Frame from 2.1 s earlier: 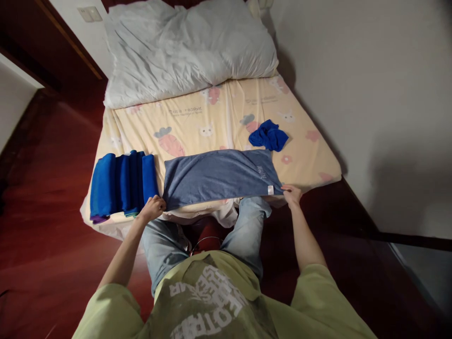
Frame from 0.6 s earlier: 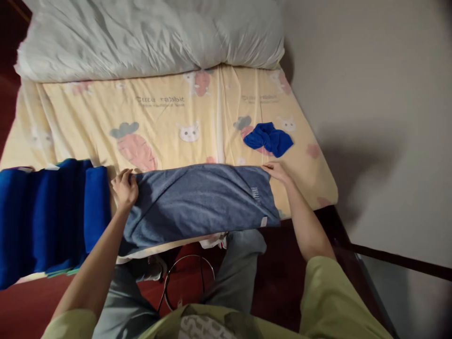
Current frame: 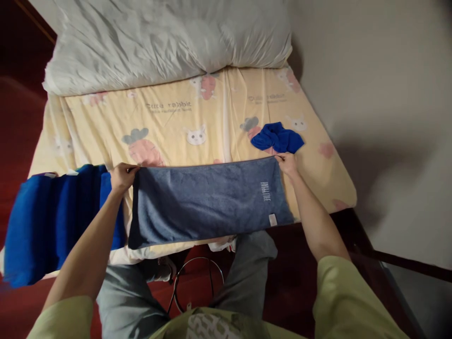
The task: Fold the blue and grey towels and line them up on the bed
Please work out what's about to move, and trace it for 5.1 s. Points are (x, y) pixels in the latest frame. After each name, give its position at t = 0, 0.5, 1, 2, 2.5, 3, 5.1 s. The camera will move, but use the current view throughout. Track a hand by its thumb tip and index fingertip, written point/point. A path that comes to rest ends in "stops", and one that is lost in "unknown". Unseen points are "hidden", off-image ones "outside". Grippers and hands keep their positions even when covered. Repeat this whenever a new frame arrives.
left hand: (138, 167)/(135, 165) (145, 168)/(143, 160) (161, 179)/(154, 167) (155, 220)/(146, 205) (152, 226)/(144, 212) (174, 315)/(180, 305) (183, 292)/(190, 285)
right hand: (275, 156)/(274, 156) (265, 157)/(268, 148) (253, 168)/(258, 158) (271, 202)/(278, 190) (270, 202)/(277, 192) (210, 290)/(209, 275) (213, 229)/(213, 230)

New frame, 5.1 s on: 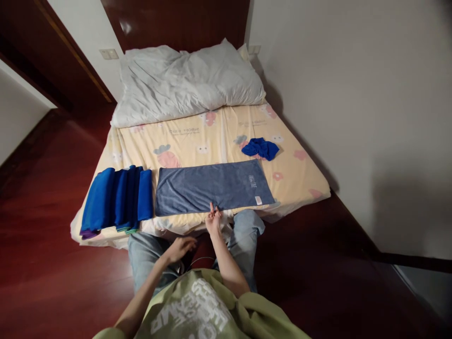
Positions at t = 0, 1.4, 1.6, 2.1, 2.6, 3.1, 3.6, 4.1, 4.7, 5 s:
grey-blue towel: (211, 186) (214, 186) (213, 185) (208, 181) (200, 174) (188, 171) (193, 174) (193, 172) (198, 178) (195, 170)
left hand: (194, 242)/(198, 243) (211, 162)/(213, 161) (211, 161)/(213, 160) (201, 144)/(203, 144) (167, 131)/(169, 134) (135, 131)/(138, 132) (142, 141)/(142, 141) (144, 143)/(147, 139) (151, 148)/(154, 149) (154, 141)/(156, 143)
right hand: (216, 208)/(215, 208) (215, 210)/(214, 211) (216, 209)/(215, 209) (224, 203)/(221, 204) (240, 168)/(242, 176) (233, 140)/(239, 151) (240, 139)/(243, 149) (241, 145)/(246, 149) (248, 152)/(254, 148) (228, 137)/(235, 139)

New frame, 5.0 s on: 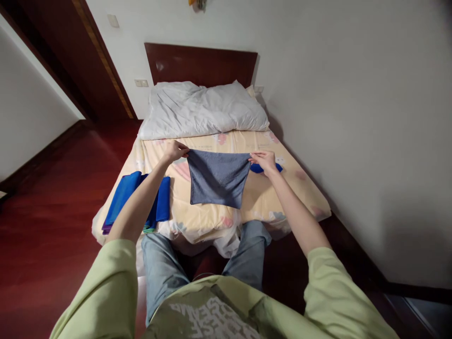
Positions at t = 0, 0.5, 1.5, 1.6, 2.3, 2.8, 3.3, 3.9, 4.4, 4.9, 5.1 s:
grey-blue towel: (218, 176) (209, 164) (209, 200) (209, 199) (209, 201) (208, 203) (211, 201) (210, 201) (210, 201) (209, 198) (209, 196)
left hand: (188, 151)/(189, 152) (174, 175)/(178, 173) (184, 221)/(182, 224) (185, 221)/(183, 224) (184, 210)/(183, 215) (188, 177)/(188, 180) (189, 177)/(190, 179) (193, 178)/(192, 179) (191, 178)/(189, 179) (189, 176)/(187, 177) (192, 175)/(189, 171)
right hand: (247, 152)/(252, 154) (242, 173)/(243, 171) (234, 219)/(235, 219) (234, 219)/(234, 219) (232, 205)/(232, 206) (226, 180)/(226, 181) (229, 177)/(229, 179) (228, 177)/(228, 179) (228, 177)/(229, 179) (226, 174)/(227, 174) (224, 173)/(225, 170)

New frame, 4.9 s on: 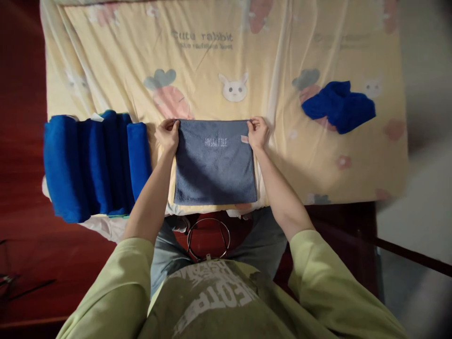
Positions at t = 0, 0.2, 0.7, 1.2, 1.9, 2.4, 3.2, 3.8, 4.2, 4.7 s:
grey-blue towel: (215, 162) (215, 163) (215, 163) (216, 167) (215, 167) (212, 175) (213, 178) stops
left hand: (178, 121)/(175, 121) (183, 124)/(175, 113) (210, 148)/(201, 133) (213, 171)/(206, 154) (193, 198)/(187, 180) (182, 213)/(188, 198) (173, 214)/(186, 202) (173, 208)/(179, 200) (172, 209)/(175, 202) (173, 203)/(176, 200)
right hand: (249, 119)/(249, 118) (246, 121)/(250, 111) (227, 143)/(233, 128) (222, 167)/(228, 151) (239, 188)/(244, 172) (241, 211)/(235, 197) (253, 209)/(241, 203) (256, 213)/(249, 205) (257, 209)/(253, 203) (252, 197)/(249, 192)

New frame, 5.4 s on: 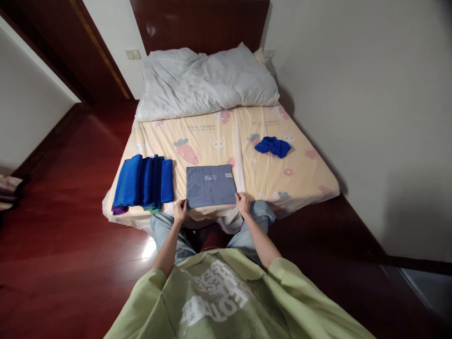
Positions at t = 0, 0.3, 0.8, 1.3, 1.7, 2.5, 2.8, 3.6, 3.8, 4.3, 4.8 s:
left hand: (186, 201)/(187, 202) (187, 201)/(187, 202) (187, 201)/(187, 203) (189, 208)/(196, 203) (189, 208)/(196, 200) (184, 213)/(191, 204) (186, 207)/(188, 203) (187, 201)/(187, 203) stops
right hand: (236, 195)/(236, 195) (236, 195)/(236, 196) (235, 196)/(235, 195) (236, 203)/(228, 198) (235, 203)/(229, 196) (240, 208)/(232, 200) (238, 202)/(236, 201) (237, 199)/(237, 204) stops

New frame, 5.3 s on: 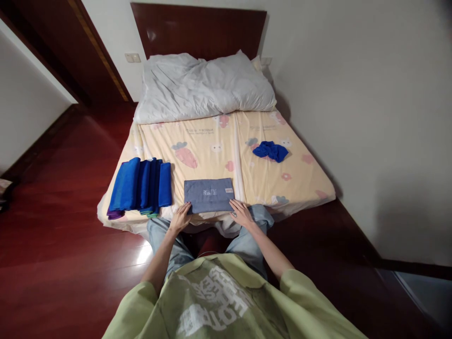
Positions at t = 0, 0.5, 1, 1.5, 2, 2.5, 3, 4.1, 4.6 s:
left hand: (190, 214)/(193, 204) (182, 217)/(190, 206) (184, 206)/(185, 209) (185, 207)/(182, 213) (184, 205)/(184, 210) (187, 208)/(189, 205) (185, 211)/(192, 201) (184, 200)/(183, 201) (183, 201)/(183, 200)
right hand: (232, 211)/(227, 202) (237, 212)/(229, 204) (236, 203)/(236, 207) (234, 201)/(237, 207) (234, 200)/(236, 206) (234, 205)/(229, 200) (235, 206)/(227, 198) (231, 196)/(235, 201) (230, 196)/(234, 201)

